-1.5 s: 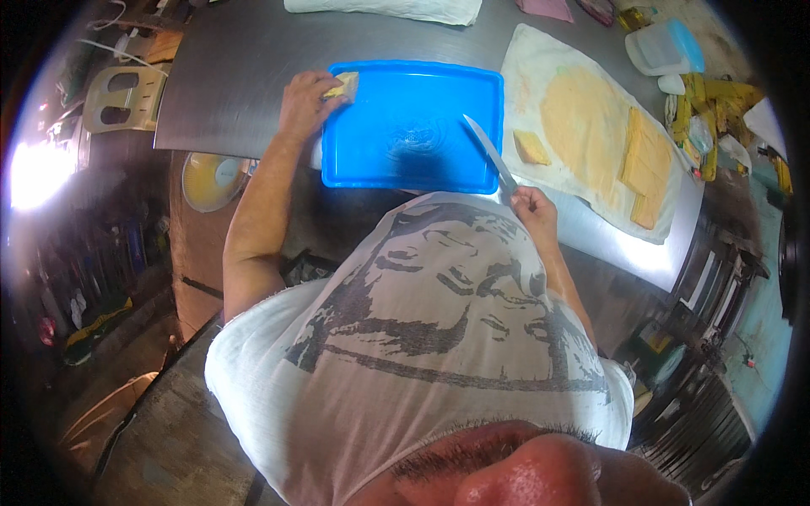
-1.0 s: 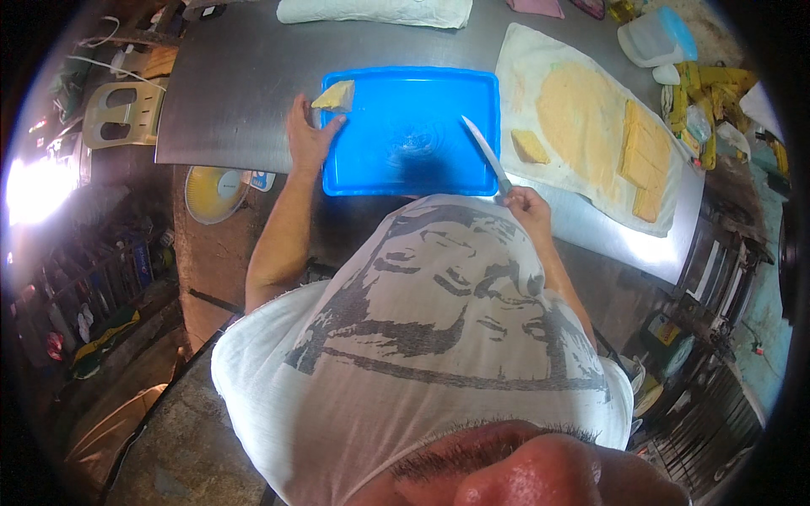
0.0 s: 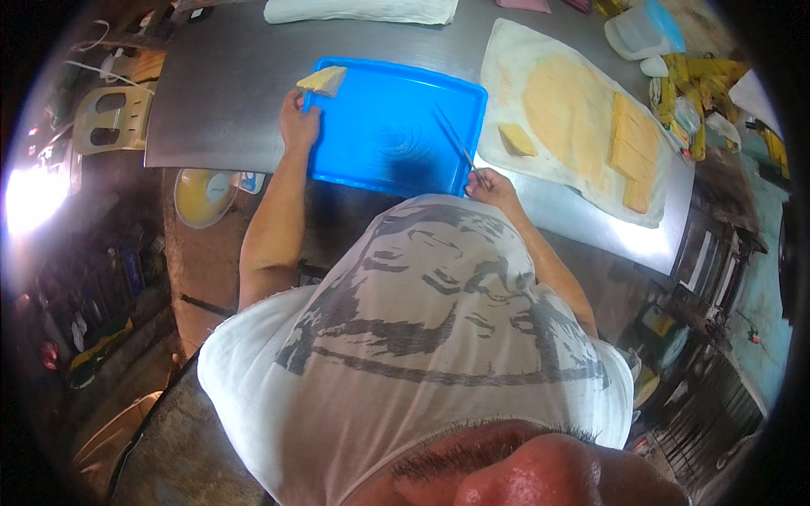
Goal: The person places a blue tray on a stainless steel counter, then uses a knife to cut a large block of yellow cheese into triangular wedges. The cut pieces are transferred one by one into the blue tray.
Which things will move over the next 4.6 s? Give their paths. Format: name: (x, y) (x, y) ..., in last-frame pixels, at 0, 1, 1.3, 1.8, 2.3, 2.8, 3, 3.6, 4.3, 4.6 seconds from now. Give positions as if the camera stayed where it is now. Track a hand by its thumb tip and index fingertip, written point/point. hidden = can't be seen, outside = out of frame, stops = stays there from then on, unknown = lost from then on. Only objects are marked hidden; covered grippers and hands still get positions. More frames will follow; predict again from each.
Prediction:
blue plastic tray: (395, 129) (388, 126) (388, 127) (382, 131) (375, 136) (377, 138) (372, 146) (393, 144) (421, 129) (421, 129)
long kitchen knife: (459, 145) (460, 124) (459, 118) (440, 138) (426, 90) (406, 75) (416, 100) (449, 116) (593, 188) (605, 212)
yellow wedge: (324, 81) (326, 80) (330, 80) (329, 82) (324, 93) (302, 138) (302, 128) (333, 97) (341, 99) (341, 99)
left hand: (315, 107)/(297, 91) (316, 91)/(324, 64) (321, 88)/(332, 67) (321, 91)/(330, 71) (323, 99)/(325, 80) (303, 140)/(296, 122) (304, 130)/(297, 112) (334, 103)/(330, 83) (365, 94)/(343, 59) (544, 108)/(542, 90)
right hand: (468, 187)/(468, 181) (472, 163)/(477, 146) (470, 159)/(473, 142) (456, 177)/(457, 162) (446, 122)/(453, 118) (428, 98)/(439, 93) (439, 129)/(450, 127) (461, 151)/(470, 146) (577, 215)/(583, 211) (595, 237)/(600, 235)

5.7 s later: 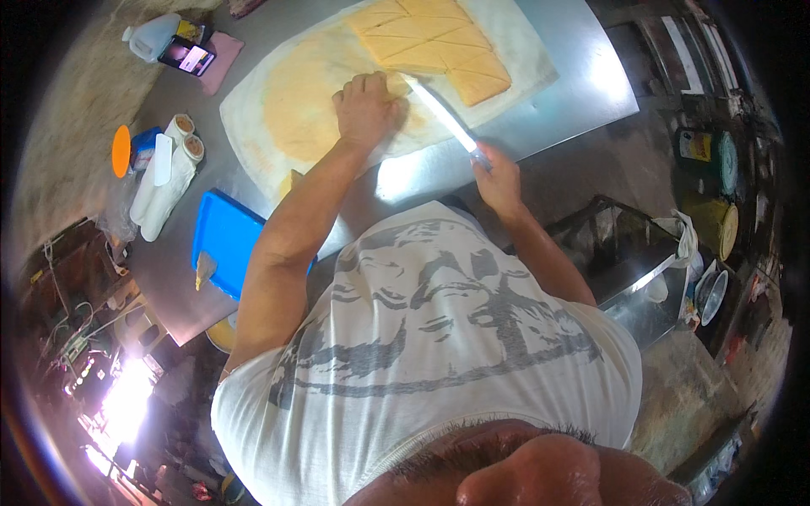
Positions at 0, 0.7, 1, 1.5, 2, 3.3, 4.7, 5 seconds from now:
long kitchen knife: (449, 121) (453, 115) (452, 112) (408, 127) (359, 154) (449, 109) (451, 124) (444, 130)
yellow wedge: (397, 86) (398, 84) (385, 88) (322, 155) (307, 176) stops
yellow wedge: hidden hidden hidden hidden hidden (431, 63) (424, 98) (423, 98)
left hand: (396, 100)/(386, 75) (396, 95)/(390, 76) (382, 91)/(382, 71) (319, 159)/(313, 142) (313, 195)/(293, 175) (415, 79)/(420, 49) (422, 116)/(421, 91) (422, 110)/(415, 92)
right hand: (475, 157)/(478, 143) (480, 153)/(481, 139) (479, 150)/(481, 135) (443, 159)/(441, 145) (401, 177)/(396, 162) (459, 142)/(461, 129) (459, 170)/(463, 156) (449, 170)/(454, 157)

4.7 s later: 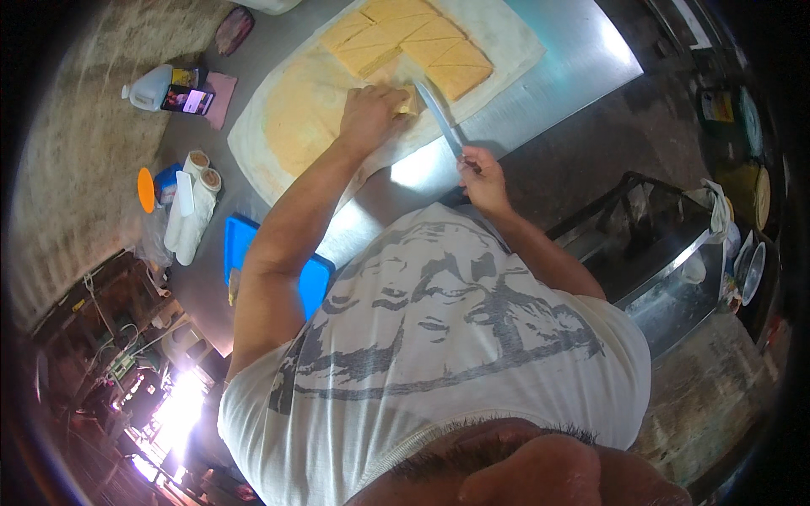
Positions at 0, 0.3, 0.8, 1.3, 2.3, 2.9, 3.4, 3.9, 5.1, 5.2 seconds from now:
long kitchen knife: (443, 121) (439, 128) (457, 111) (334, 140) (271, 255) (325, 156) (427, 94) (422, 94) (430, 100) (420, 97)
yellow wedge: (408, 101) (408, 101) (356, 115) (244, 256) (242, 260) (239, 270) stops
yellow wedge: hidden hidden hidden hidden hidden hidden (368, 60) (376, 61) (340, 80) (310, 111)
left hand: (409, 120)/(403, 94) (408, 114)/(398, 97) (348, 121)/(339, 110) (242, 258)/(235, 252) (248, 273)/(239, 263) (254, 227)/(239, 214) (356, 95)/(351, 76) (371, 83)/(357, 60) (332, 86)/(316, 78) (307, 114)/(296, 108)
right hand: (458, 166)/(461, 151) (451, 167)/(454, 154) (476, 152)/(478, 138) (377, 174)/(372, 158) (295, 262)/(286, 255) (363, 196)/(358, 176) (444, 129)/(447, 115) (437, 129)/(437, 114) (455, 136)/(453, 121) (450, 135)/(448, 119)

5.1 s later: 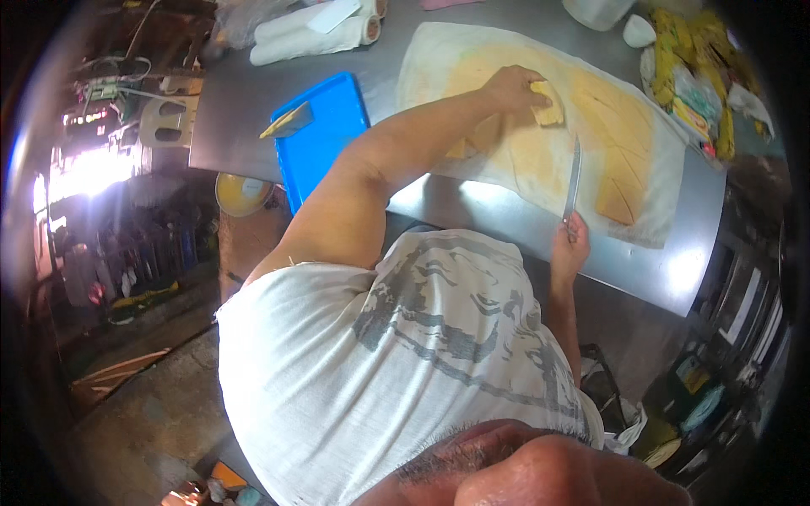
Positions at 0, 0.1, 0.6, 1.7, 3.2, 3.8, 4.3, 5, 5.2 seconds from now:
long kitchen knife: (573, 183) (572, 175) (538, 155) (534, 167) (479, 131) (485, 137) (505, 149) (510, 165) (534, 163)
yellow wedge: (457, 149) (457, 149) (457, 149) (421, 144) (320, 114) (312, 116) stops
yellow wedge: (485, 134) (485, 134) (485, 134) (485, 134) (485, 134) (485, 134) (485, 134) (427, 148) (425, 146)
yellow wedge: (547, 104) (511, 96) (332, 104) stops
left hand: (537, 99)/(530, 78) (507, 96)/(498, 78) (332, 105)/(328, 93) (435, 169)/(433, 137) (314, 123)/(313, 110) (303, 121)/(290, 102) (383, 168)/(375, 149) (431, 163)/(425, 137) (428, 168)/(415, 133)
right hand: (562, 222)/(570, 211) (562, 219)/(570, 207) (533, 201)/(542, 189) (529, 213)/(538, 202) (485, 183)/(494, 168) (488, 187)/(498, 173) (510, 197)/(518, 184) (516, 215)/(524, 201) (530, 209)/(539, 199)

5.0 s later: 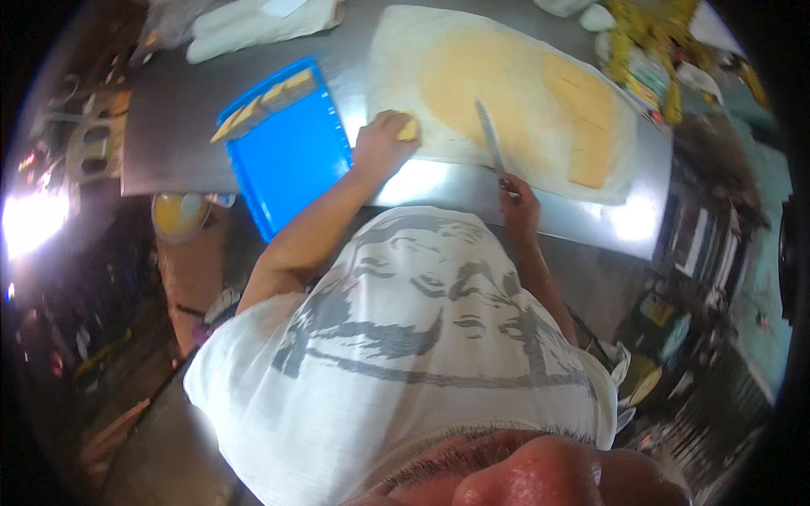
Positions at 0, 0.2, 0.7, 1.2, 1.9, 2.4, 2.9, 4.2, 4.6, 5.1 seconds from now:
long kitchen knife: (491, 143) (513, 141) (555, 146) (549, 146) (547, 138) (554, 143) (553, 162) (503, 126) (489, 134) (493, 141)
yellow wedge: hidden hidden hidden (566, 98) (561, 97) (568, 101) (543, 90) (246, 156) stops
left hand: (415, 144)/(408, 118) (414, 149)/(399, 114) (505, 104)/(511, 83) (553, 108)/(565, 91) (550, 102)/(568, 90) (551, 102)/(570, 87) (539, 102)/(530, 88) (240, 150)/(228, 158) (343, 151)/(333, 127) (412, 134)/(409, 119)
right hand: (501, 190)/(506, 177) (513, 184)/(518, 174) (545, 174)/(547, 169) (535, 176)/(539, 168) (539, 164)/(542, 155) (547, 172)/(548, 163) (547, 205)/(553, 192) (507, 171)/(511, 159) (500, 176)/(505, 163) (506, 183)/(509, 171)

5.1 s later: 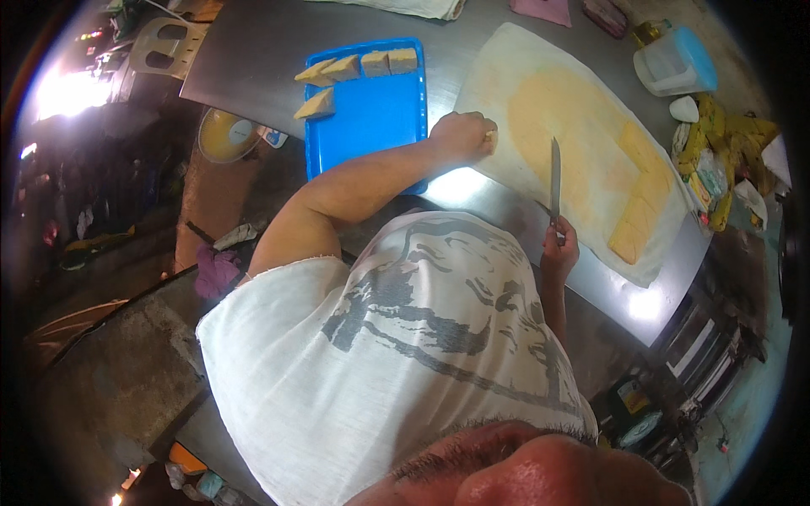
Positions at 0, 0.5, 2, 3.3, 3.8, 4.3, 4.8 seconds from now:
long kitchen knife: (556, 185) (492, 139) (450, 134) (610, 185) (611, 180) (602, 194) (602, 198)
yellow wedge: (489, 139) (363, 106) (343, 98) hidden hidden hidden hidden
yellow wedge: hidden hidden (634, 138) (642, 157) (631, 140) (628, 140) (623, 133)
left hand: (488, 148)/(489, 133) (365, 114)/(365, 99) (329, 108)/(304, 77) (620, 137)/(627, 133) (609, 134)/(620, 123) (606, 136)/(618, 121) (606, 123)/(615, 111)
right hand: (553, 227)/(559, 218) (509, 187)/(513, 172) (464, 178)/(464, 161) (592, 207)/(596, 203) (594, 213)/(599, 207) (584, 226)/(591, 219) (584, 231)/(591, 224)

